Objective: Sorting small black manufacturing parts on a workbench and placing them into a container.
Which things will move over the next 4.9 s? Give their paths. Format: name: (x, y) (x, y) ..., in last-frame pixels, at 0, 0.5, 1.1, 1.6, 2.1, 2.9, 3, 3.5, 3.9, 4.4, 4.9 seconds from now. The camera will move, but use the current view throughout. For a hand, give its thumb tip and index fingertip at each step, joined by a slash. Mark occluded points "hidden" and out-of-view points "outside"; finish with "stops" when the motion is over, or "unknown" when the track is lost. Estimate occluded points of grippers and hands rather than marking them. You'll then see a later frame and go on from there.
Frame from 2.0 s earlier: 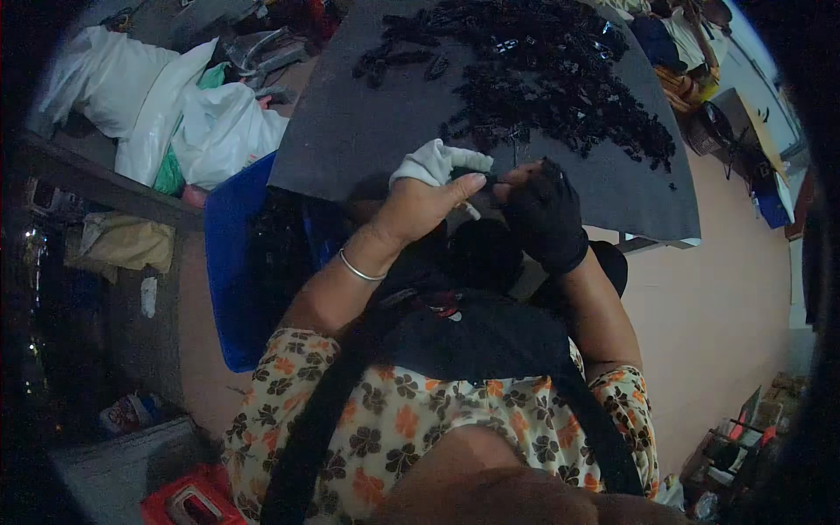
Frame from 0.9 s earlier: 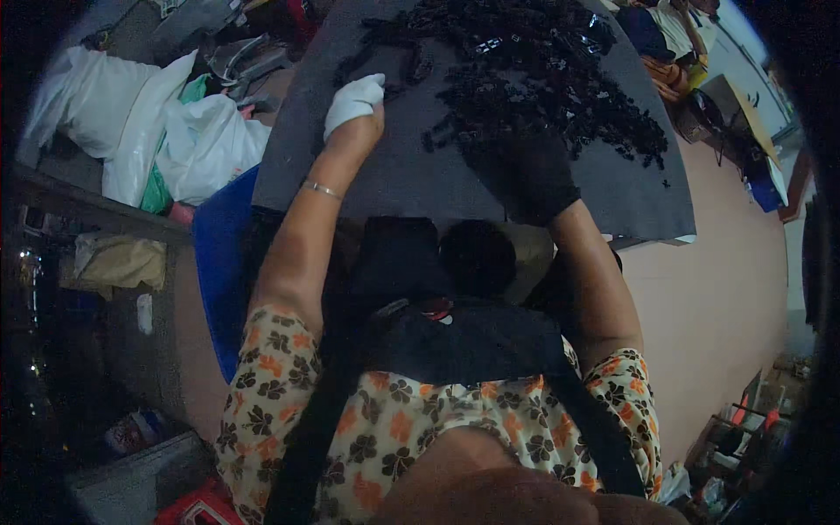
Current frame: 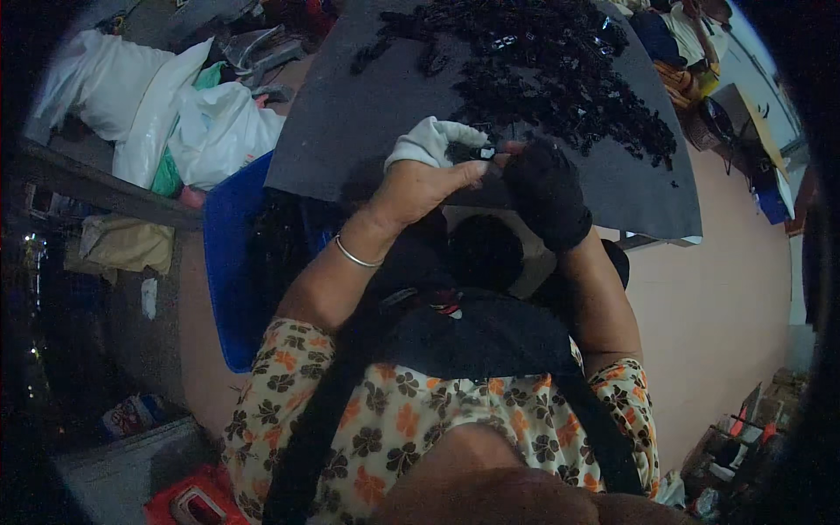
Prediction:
black plastic hair clip: (478, 152) (484, 186) hidden hidden hidden hidden hidden hidden hidden hidden hidden
black plastic hair clip: (433, 63) (433, 63) (441, 81) (448, 97) (480, 147) (500, 189) hidden hidden hidden hidden hidden
black plastic hair clip: hidden hidden hidden (441, 61) (441, 61) (441, 61) (441, 61) (444, 60) (446, 60) (489, 77) (481, 82)
left hand: (476, 164)/(478, 141) (479, 189)/(483, 175) (444, 68)/(435, 57) (442, 99)/(448, 84) (471, 158)/(480, 131) (487, 188)/(494, 167) (457, 117)/(465, 96) (436, 81)/(430, 73) (438, 78)/(432, 78) (468, 86)/(482, 79) (478, 99)/(494, 87)
right hand: (509, 171)/(501, 160) (499, 193)/(501, 176) (521, 160)/(524, 142) (518, 158)/(515, 142) (511, 174)/(502, 157) (511, 196)/(514, 182) (521, 187)/(520, 170) (473, 134)/(472, 118) (477, 133)/(476, 115) (508, 110)/(502, 107) (503, 131)/(510, 109)

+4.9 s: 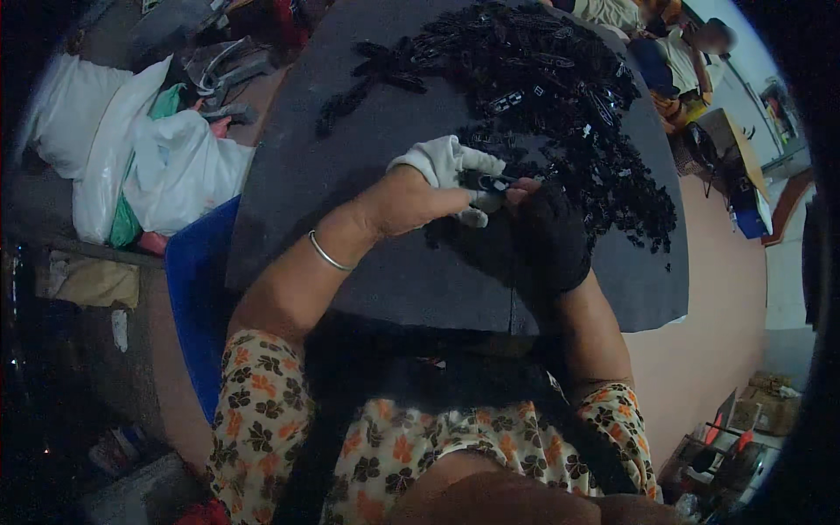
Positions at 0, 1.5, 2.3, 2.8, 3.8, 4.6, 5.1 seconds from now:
black plastic hair clip: (488, 182) (509, 189) hidden hidden hidden hidden hidden
black plastic hair clip: (331, 114) (331, 114) (376, 100) (449, 137) (459, 150) (485, 174) (485, 175)
left hand: (476, 188)/(495, 167) (488, 197)/(506, 187) (373, 105)/(369, 92) (433, 143)/(435, 132) (440, 151)/(449, 139) (476, 184)/(494, 156) (476, 185)/(493, 159)
right hand: (499, 219)/(510, 195) (500, 203)/(501, 180) (471, 248)/(465, 215) (458, 239)/(457, 217) (493, 228)/(484, 201) (513, 212)/(513, 192) (512, 202)/(508, 188)

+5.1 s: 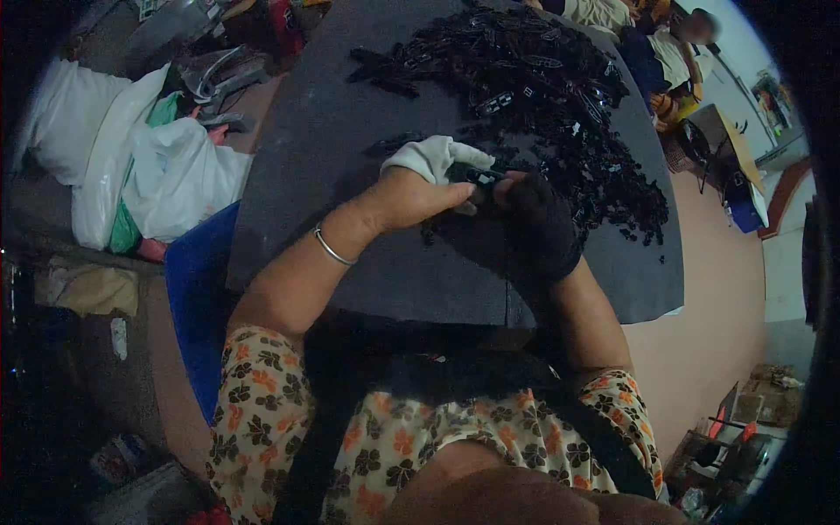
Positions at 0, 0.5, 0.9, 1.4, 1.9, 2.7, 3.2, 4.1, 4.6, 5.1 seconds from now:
black plastic hair clip: (478, 176) (498, 169) (507, 153) (495, 197) hidden hidden hidden hidden hidden hidden
black plastic hair clip: (392, 143) (392, 143) (392, 143) (392, 143) (392, 143) (447, 213) (485, 286) (491, 318) (494, 315) (501, 313)
left hand: (469, 186)/(485, 160) (476, 176)/(493, 155) (489, 195)/(516, 172) (478, 201)/(496, 190) (383, 131)/(372, 85) (420, 219)/(430, 198) (469, 281)/(483, 252) (477, 339)/(500, 290) (467, 317)/(482, 281) (486, 327)/(500, 292)
right hand: (505, 202)/(501, 189) (510, 179)/(508, 174) (499, 184)/(494, 185) (485, 214)/(484, 187) (504, 251)/(496, 222) (463, 239)/(462, 218) (520, 289)/(522, 283) (516, 314)/(512, 309) (509, 329)/(512, 323) (538, 269)/(543, 257)

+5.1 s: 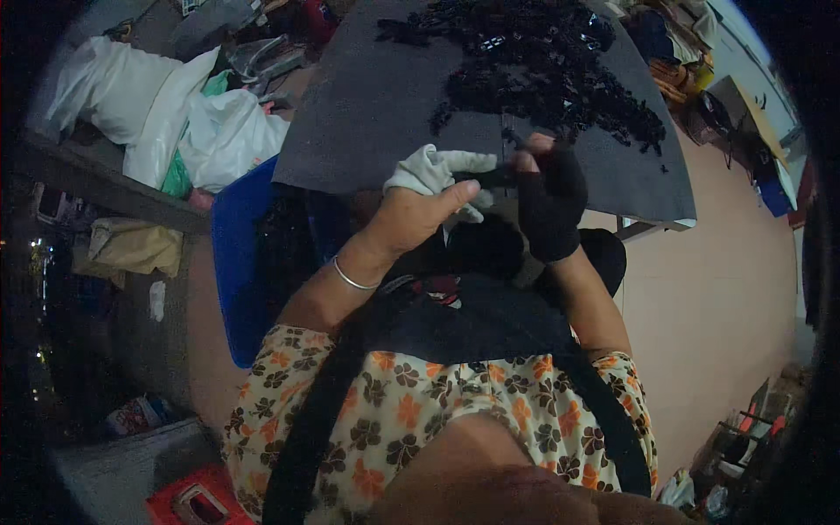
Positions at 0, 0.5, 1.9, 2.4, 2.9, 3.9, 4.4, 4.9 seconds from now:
black plastic hair clip: (488, 176) (494, 188) (492, 194) hidden hidden hidden hidden hidden
bunch of black plastic clips: hidden hidden hidden (488, 42) (500, 40) (487, 58) (462, 69) (462, 69)
black plastic hair clip: hidden hidden hidden hidden hidden hidden (453, 52) (483, 121)
left hand: (476, 188)/(488, 163) (478, 190)/(489, 169) (424, 140)/(425, 103) (394, 114)/(385, 80) (493, 49)/(494, 34) (489, 62)/(497, 57) (445, 55)/(457, 42) (467, 121)/(470, 105)
right hand: (526, 154)/(528, 143) (520, 168)/(521, 157) (500, 207)/(505, 192) (496, 233)/(501, 211) (495, 119)/(492, 94) (487, 148)/(486, 135) (503, 131)/(501, 112) (512, 128)/(505, 115)

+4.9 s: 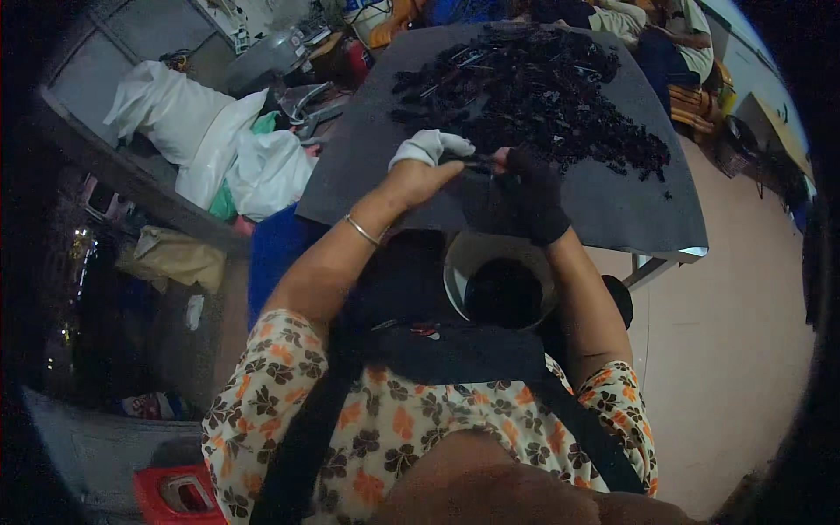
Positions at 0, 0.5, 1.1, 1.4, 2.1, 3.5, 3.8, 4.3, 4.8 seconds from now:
black plastic hair clip: (475, 163) (461, 176) (464, 174) (476, 185) (470, 178) hidden hidden hidden hidden
black plastic hair clip: hidden hidden hidden hidden hidden (430, 146) (424, 139) (428, 148) (454, 180)
left hand: (461, 164)/(464, 149) (462, 186)/(468, 164) (460, 188)/(466, 161) (470, 197)/(475, 171) (461, 190)/(460, 170) (425, 149)/(426, 134) (418, 143)/(419, 127) (420, 153)/(419, 139) (452, 193)/(459, 172)
right hand: (503, 168)/(495, 155) (492, 191)/(483, 176) (494, 183)/(495, 173) (479, 193)/(480, 188) (475, 186)/(477, 182) (475, 191)/(479, 181) (474, 185)/(478, 177) (487, 187)/(482, 178) (472, 201)/(465, 183)

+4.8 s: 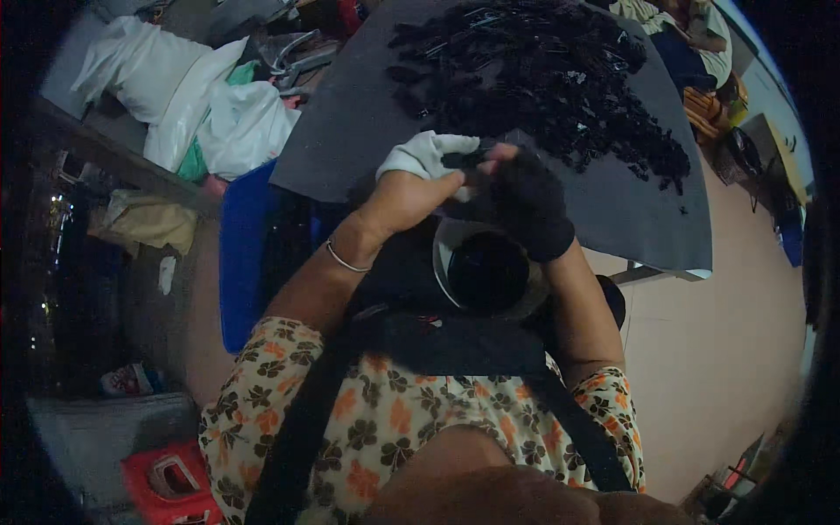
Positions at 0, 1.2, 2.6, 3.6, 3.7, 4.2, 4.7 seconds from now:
black plastic hair clip: (466, 159) (459, 187) hidden hidden hidden hidden hidden
black plastic hair clip: hidden hidden (402, 112) (476, 161) (489, 172) (472, 180) hidden
left hand: (462, 173)/(472, 149) (455, 191)/(459, 171) (396, 113)/(403, 111) (464, 165)/(478, 156) (474, 174)/(486, 156) (452, 183)/(464, 163) (426, 123)/(426, 98)
right hand: (485, 185)/(480, 166) (476, 202)/(482, 175) (500, 165)/(507, 151) (502, 178)/(504, 167) (491, 177)/(494, 172) (483, 179)/(491, 167) (530, 179)/(539, 160)

